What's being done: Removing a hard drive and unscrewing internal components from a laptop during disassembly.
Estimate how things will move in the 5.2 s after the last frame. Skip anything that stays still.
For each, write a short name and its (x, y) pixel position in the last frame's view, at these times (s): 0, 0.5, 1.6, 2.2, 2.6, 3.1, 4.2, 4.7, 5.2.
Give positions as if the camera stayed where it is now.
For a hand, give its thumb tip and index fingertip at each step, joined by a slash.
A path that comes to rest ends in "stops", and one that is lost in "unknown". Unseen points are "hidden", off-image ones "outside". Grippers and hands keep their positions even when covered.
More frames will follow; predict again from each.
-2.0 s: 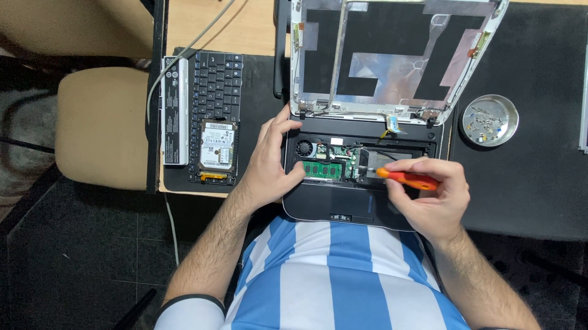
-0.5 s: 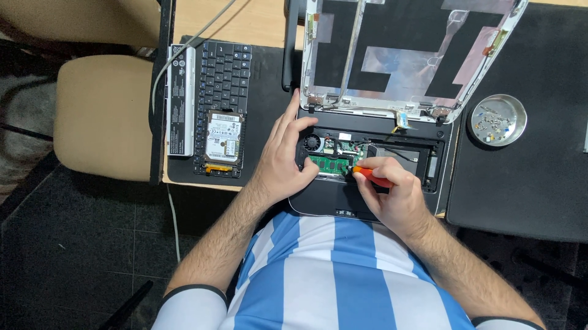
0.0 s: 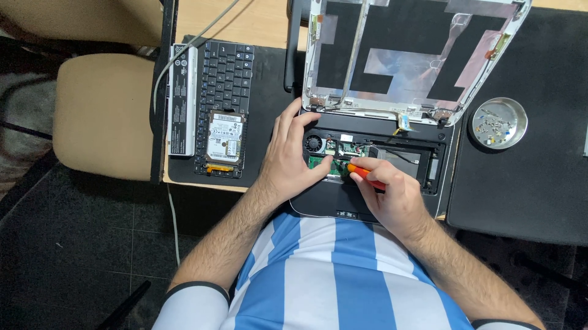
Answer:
orange and red screwdriver: (364, 173) (363, 174) (369, 176) (393, 175) (398, 177) (387, 178) (394, 177) (469, 178) (447, 170)
green RAM module: (329, 168) (329, 168) (329, 168) (330, 168) (331, 151) (215, 136) (210, 132) (215, 135) (215, 135)
left hand: (328, 159)/(319, 117) (329, 158)/(318, 122) (307, 161)/(315, 124) (319, 162)/(314, 160) (316, 151)/(309, 151) (205, 150)/(200, 157) (202, 148)/(209, 142) (320, 167)/(325, 164) (344, 173)/(349, 163)
right hand: (354, 176)/(367, 169) (355, 176)/(366, 171) (358, 173)/(373, 173) (377, 171)/(405, 169) (387, 173)/(414, 170) (376, 173)/(400, 164) (384, 173)/(408, 157) (465, 167)/(473, 158) (431, 165)/(459, 162)

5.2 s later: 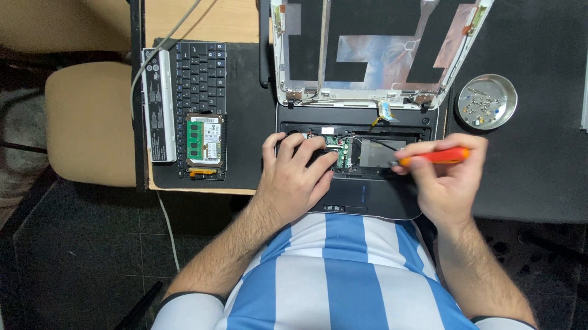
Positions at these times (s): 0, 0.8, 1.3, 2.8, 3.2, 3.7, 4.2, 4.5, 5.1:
orange and red screwdriver: (432, 158) (382, 169) (382, 169) (381, 171) (382, 171) (399, 171) (488, 162) (497, 140) (518, 117)
left hand: (328, 169)/(331, 158) (340, 179)/(340, 163) (339, 180)/(339, 164) (338, 182)/(338, 164) (336, 180)/(336, 167) (314, 159)/(303, 148) (272, 141)/(271, 127) (279, 141)/(287, 112) (274, 142)/(280, 120)
right hand: (415, 154)/(443, 149) (360, 168)/(367, 160) (359, 167)/(366, 159) (359, 170)/(366, 162) (359, 173)/(365, 165) (369, 168)/(382, 162) (496, 141)/(494, 139) (477, 137)/(520, 131) (470, 118)/(515, 107)

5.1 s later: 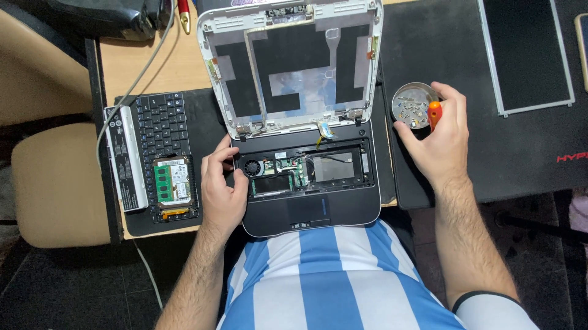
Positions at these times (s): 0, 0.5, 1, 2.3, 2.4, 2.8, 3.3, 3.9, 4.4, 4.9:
orange and red screwdriver: (435, 116) (454, 123) (417, 115) (414, 110) (412, 112) (415, 113) (395, 118) (406, 108) (409, 113) (409, 116)
round metal dish of screws: (415, 105) (405, 75) stops
right hand: (399, 123)/(430, 108) (447, 123)/(439, 124) (396, 117)/(420, 106) (394, 112)/(419, 99) (390, 113)/(416, 101) (389, 113)/(423, 98) (375, 115)/(400, 108) (380, 111)/(407, 101) (389, 114)/(404, 109) (384, 119)/(393, 114)

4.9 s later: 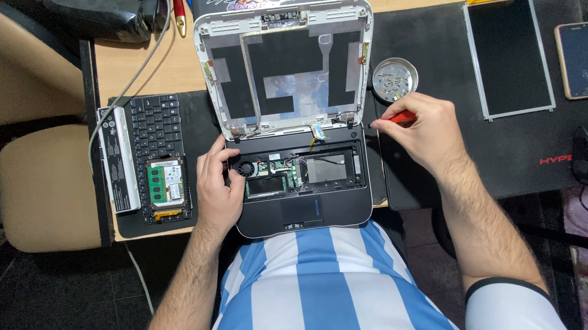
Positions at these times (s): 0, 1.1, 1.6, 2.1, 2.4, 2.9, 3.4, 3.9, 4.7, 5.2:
orange and red screwdriver: (400, 118) hidden hidden hidden (393, 143) (406, 133) (412, 120) (394, 124) (406, 112) (404, 134)
left hand: (230, 172)/(236, 154) (228, 138)/(220, 116) (220, 129)/(234, 128) (220, 128)/(221, 108) (230, 166)/(220, 139) (232, 165)/(228, 135) (233, 159)/(234, 133) (232, 160)/(236, 139) stops
right hand: (375, 121)/(384, 117) (366, 130)/(364, 128) (370, 134)/(371, 132) (378, 143)/(372, 134) (380, 136)/(378, 126) (386, 130)/(411, 119) (405, 114)/(415, 111) (374, 122)/(395, 116) (389, 109)/(405, 107) (384, 129)/(387, 125)

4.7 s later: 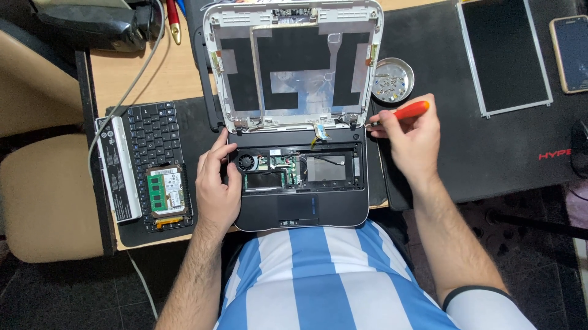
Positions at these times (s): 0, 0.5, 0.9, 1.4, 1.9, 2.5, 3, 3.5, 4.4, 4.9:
orange and red screwdriver: (402, 113) (401, 134) (399, 144) (396, 158) (414, 153) (409, 181) (408, 186) (408, 189) (411, 183) (417, 185)
left hand: (229, 165)/(236, 147) (230, 166)/(236, 147) (231, 167)/(236, 148) (227, 170)/(236, 156) (226, 168)/(238, 155) (247, 172)/(239, 154) (250, 172)/(240, 155) (251, 173)/(241, 156) (249, 173)/(240, 157) (262, 192)/(239, 156)
right hand: (385, 110)/(401, 108) (381, 129)/(384, 125) (381, 134)/(375, 128) (381, 149)/(377, 146) (394, 157)/(409, 141) (393, 182)/(400, 176) (385, 187)/(402, 181) (379, 188)/(399, 187) (385, 187)/(402, 182) (401, 176)/(416, 178)

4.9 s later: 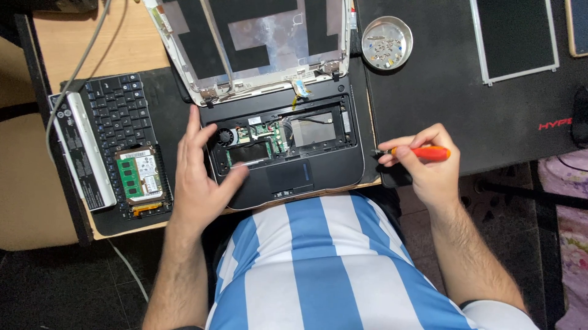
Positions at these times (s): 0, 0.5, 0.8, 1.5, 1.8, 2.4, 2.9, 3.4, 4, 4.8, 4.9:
orange and red screwdriver: (413, 153) (352, 184) (289, 211) (288, 217) (282, 219) (288, 216) (293, 214) (307, 215) (305, 210) (305, 218) (304, 221)
left hand: (245, 167)/(216, 127) (249, 212)/(212, 162) (256, 212)/(216, 165) (258, 209)/(211, 165) (258, 208)/(211, 165) (252, 208)/(206, 163) (254, 213)/(202, 163) (265, 214)/(264, 211) (260, 210)/(261, 207) (266, 217)/(268, 215) (269, 219)/(271, 216)
right hand: (397, 145)/(413, 146) (331, 191)/(332, 184) (272, 220)/(273, 213) (271, 219)/(277, 213) (266, 221)/(270, 218) (268, 227)/(282, 228) (273, 219)/(278, 216) (286, 220)/(291, 219) (287, 221)/(293, 209) (285, 228)/(291, 229) (283, 232)/(289, 234)

